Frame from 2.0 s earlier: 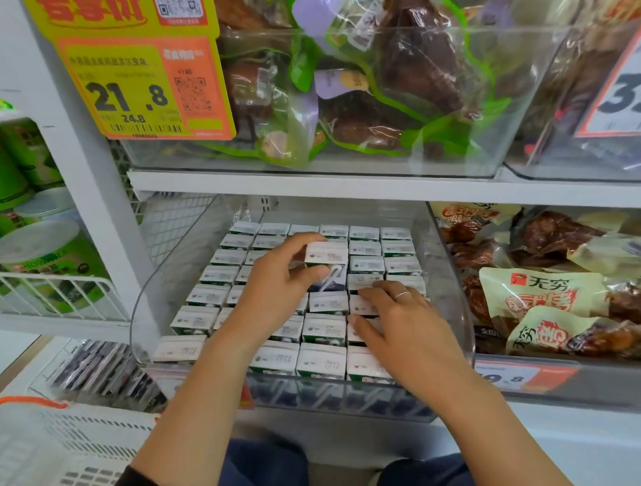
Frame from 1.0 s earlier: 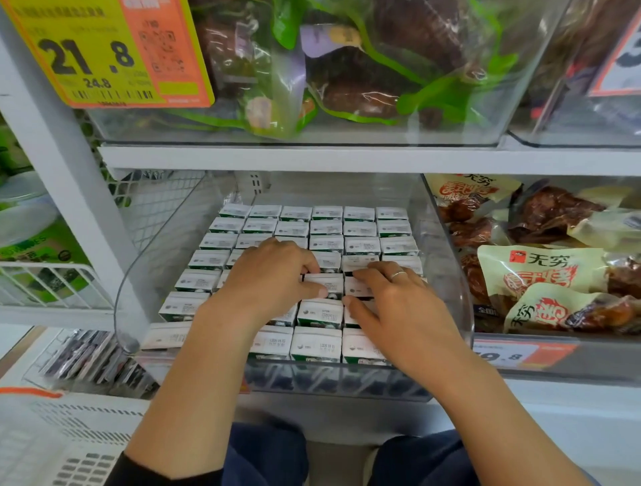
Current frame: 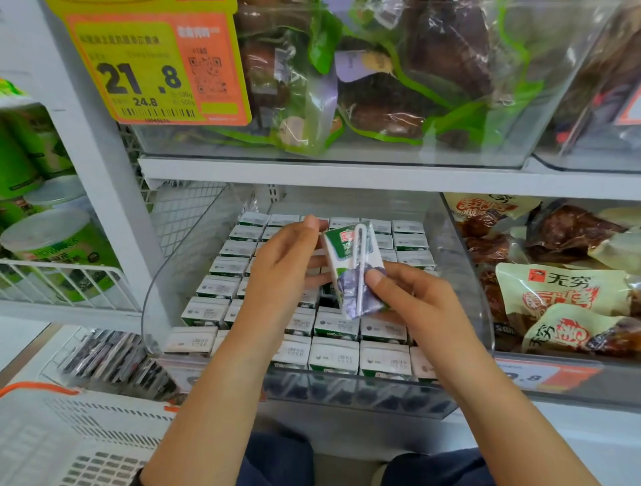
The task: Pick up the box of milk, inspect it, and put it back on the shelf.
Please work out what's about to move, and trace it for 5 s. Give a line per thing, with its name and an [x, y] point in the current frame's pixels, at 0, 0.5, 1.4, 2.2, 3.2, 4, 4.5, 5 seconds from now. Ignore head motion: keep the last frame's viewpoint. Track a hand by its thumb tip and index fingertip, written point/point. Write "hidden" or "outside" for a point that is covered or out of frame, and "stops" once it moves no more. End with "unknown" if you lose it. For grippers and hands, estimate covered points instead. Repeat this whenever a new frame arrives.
white and green drink carton with purple fruit print: [356, 269] [357, 262] [346, 260] [344, 259] [360, 263] [355, 254] [357, 269] [315, 244]
left hand: [317, 217]/[335, 226] [341, 252]/[352, 231] [320, 235]/[337, 249] [351, 253]/[342, 243] [355, 261]/[356, 234] [338, 257]/[334, 221] [334, 249]/[345, 246] [307, 238]/[298, 223]
right hand: [369, 278]/[356, 269] [372, 281]/[364, 251] [393, 261]/[357, 257] [341, 308]/[356, 248] [371, 288]/[357, 258] [372, 284]/[374, 248] [378, 289]/[374, 247] [370, 294]/[372, 260]

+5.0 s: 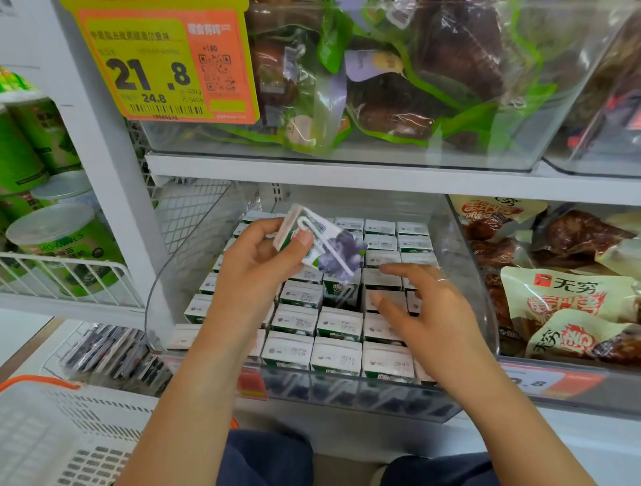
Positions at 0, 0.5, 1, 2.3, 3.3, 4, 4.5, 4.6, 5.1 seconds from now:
white and green drink carton with purple fruit print: [320, 243] [337, 275] [348, 297] hidden hidden hidden hidden hidden hidden
white and green drink carton with purple fruit print: [340, 323] [340, 323] [340, 323] [346, 272] [359, 260] [349, 281] [345, 276] [343, 277] [359, 273]
left hand: [312, 238]/[303, 223] [336, 281]/[349, 236] [345, 284]/[352, 276] [344, 250]/[339, 222] [364, 273]/[353, 231] [348, 248]/[332, 237] [322, 238]/[318, 241] [319, 238]/[317, 242] [322, 234]/[331, 240]
right hand: [374, 295]/[376, 261] [367, 312]/[367, 285] [364, 313]/[367, 286] [353, 292]/[357, 260] [365, 291]/[369, 250] [369, 289]/[356, 270] [375, 287]/[354, 273] [366, 292]/[350, 274] [368, 283]/[375, 260]

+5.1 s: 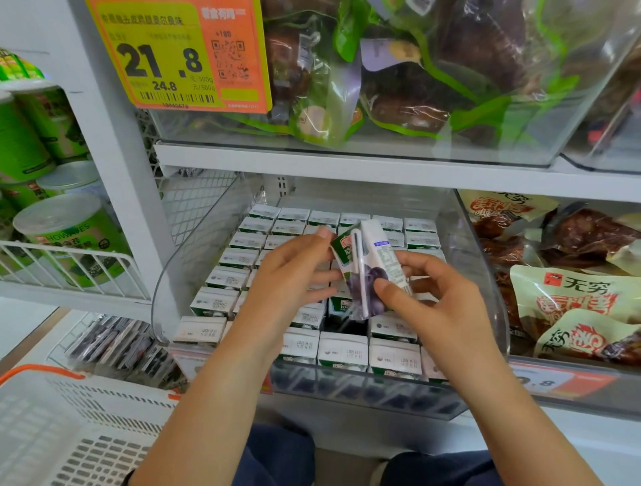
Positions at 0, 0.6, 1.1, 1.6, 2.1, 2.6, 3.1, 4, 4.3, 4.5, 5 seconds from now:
white and green drink carton with purple fruit print: [370, 269] [345, 255] [357, 260] [359, 263] [382, 266] [370, 282] [339, 271] [345, 316] stops
white and green drink carton with purple fruit print: [343, 351] [343, 351] [343, 351] [343, 351] [343, 351] [343, 351] [343, 351] [343, 351] [349, 352] [352, 352] [352, 333]
left hand: [331, 228]/[340, 235] [336, 235]/[340, 228] [340, 244]/[347, 225] [335, 252]/[342, 226] [345, 284]/[356, 250] [329, 250]/[348, 257] [327, 251]/[324, 237] [334, 309]/[352, 296] [353, 356]/[361, 333] [351, 356]/[345, 333] [356, 328]/[353, 311]
right hand: [377, 279]/[384, 256] [372, 280]/[369, 243] [372, 283]/[370, 253] [361, 301]/[391, 224] [382, 285]/[404, 246] [371, 305]/[373, 257] [374, 308]/[371, 277] [373, 310]/[370, 281] [372, 310]/[370, 280] [372, 311]/[370, 282] [371, 311]/[371, 286]

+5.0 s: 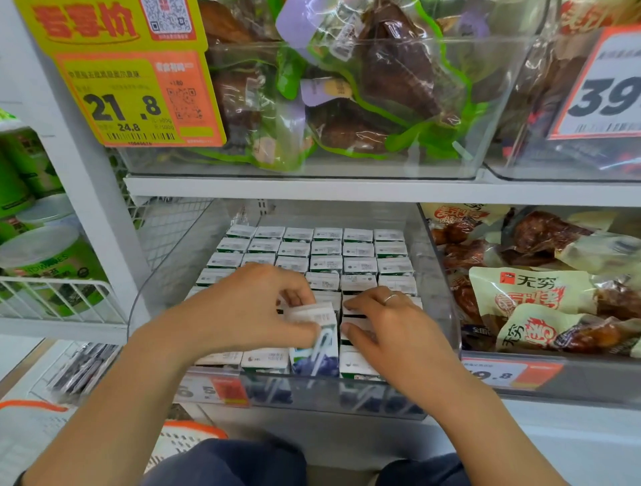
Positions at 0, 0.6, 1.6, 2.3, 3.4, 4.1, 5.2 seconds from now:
white and green drink carton with purple fruit print: [314, 340] [316, 293] [316, 273] [312, 279] [305, 274] [333, 274] [320, 286]
left hand: [320, 335]/[319, 319] [307, 252]/[317, 262] [313, 293]/[313, 238] [311, 275]/[310, 258] [284, 261]/[293, 237] [304, 278]/[309, 250] [316, 278]/[305, 247]
right hand: [340, 319]/[341, 295] [348, 300]/[331, 306] [336, 303]/[340, 271] [322, 298]/[343, 268] [355, 287]/[345, 268] [340, 285]/[371, 241] [325, 324]/[334, 273]

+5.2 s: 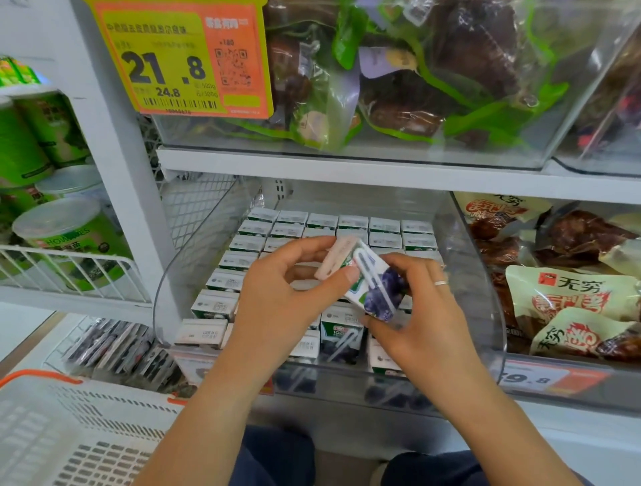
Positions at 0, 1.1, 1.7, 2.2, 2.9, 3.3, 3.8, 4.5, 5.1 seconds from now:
white and green drink carton with purple fruit print: [363, 278] [350, 352] [347, 357] stops
white and green drink carton with purple fruit print: [383, 357] [383, 357] [402, 349] [454, 304] [426, 270] [448, 282] [442, 291] [448, 290] [437, 289]
left hand: [359, 269]/[345, 235] [359, 333]/[378, 327] [405, 356]/[388, 338] [453, 250]/[449, 246] [431, 260]/[430, 235] [439, 298]/[436, 248] [434, 312]/[438, 265] [434, 312]/[434, 246] [445, 319]/[450, 256]
right hand: [355, 316]/[372, 264] [489, 305]/[484, 283] [472, 316]/[488, 279] [492, 299]/[487, 252] [428, 264]/[437, 228] [456, 304]/[461, 248] [440, 316]/[458, 262] [468, 292]/[472, 245] [473, 285]/[467, 242]

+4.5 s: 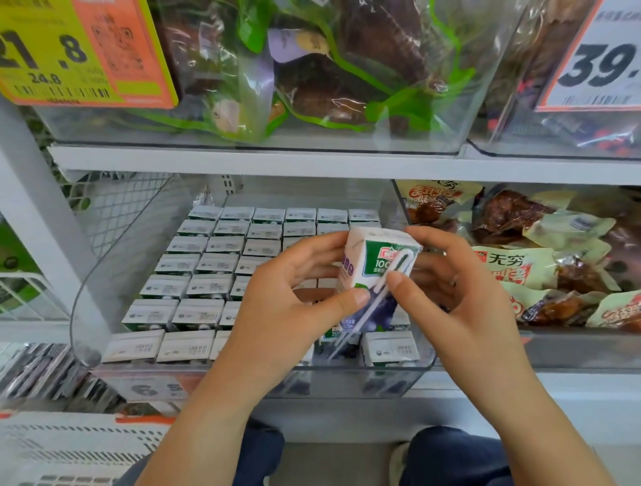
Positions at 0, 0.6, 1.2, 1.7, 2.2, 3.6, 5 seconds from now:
white and green drink carton with purple fruit print: [377, 278] [365, 278] [375, 261] [363, 281] [365, 266] [357, 266] [302, 348]
left hand: [369, 300]/[364, 235] [378, 306]/[378, 243] [369, 290]/[349, 249] [348, 324]/[341, 255] [330, 287]/[340, 232] [307, 232]/[325, 252] [314, 315]/[290, 265]
right hand: [395, 278]/[400, 231] [397, 272]/[396, 228] [407, 267]/[394, 225] [387, 318]/[403, 250] [393, 299]/[414, 242] [368, 279]/[382, 256] [336, 309]/[322, 280]

